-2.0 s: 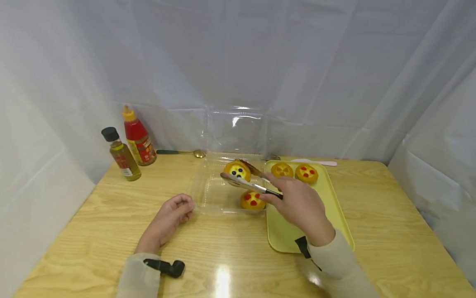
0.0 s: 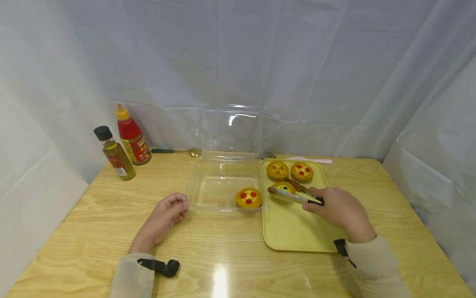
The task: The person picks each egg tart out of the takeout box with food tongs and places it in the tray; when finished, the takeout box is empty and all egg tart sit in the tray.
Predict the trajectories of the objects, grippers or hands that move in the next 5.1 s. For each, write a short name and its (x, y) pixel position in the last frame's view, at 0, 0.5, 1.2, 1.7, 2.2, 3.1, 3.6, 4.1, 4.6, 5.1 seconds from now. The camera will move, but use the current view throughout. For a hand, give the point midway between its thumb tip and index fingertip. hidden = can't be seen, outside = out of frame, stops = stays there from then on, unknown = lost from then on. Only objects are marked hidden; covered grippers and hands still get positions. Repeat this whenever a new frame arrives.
metal food tongs with black handles: (305, 194) (313, 190) (280, 190) (263, 196) (261, 197) (256, 198) (259, 189) (274, 183) (304, 186) (323, 191)
egg tart with red fruit: (248, 199) (248, 199) (248, 199) (248, 199) (248, 199) (242, 198) (243, 188) (257, 180) (288, 182) (307, 185)
right hand: (296, 196) (302, 191) (271, 191) (257, 197) (254, 199) (247, 200) (252, 191) (268, 186) (298, 191) (317, 193)

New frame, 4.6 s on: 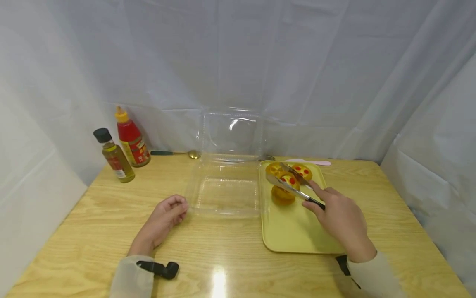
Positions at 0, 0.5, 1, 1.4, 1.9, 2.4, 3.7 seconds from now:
metal food tongs with black handles: (303, 188) (322, 192) (322, 196) (324, 195) (343, 178) (357, 184) (360, 197)
egg tart with red fruit: (287, 184) (306, 187) (308, 193) stops
right hand: (297, 192) (315, 194) (315, 196) (316, 194) (335, 180) (343, 186) (349, 191)

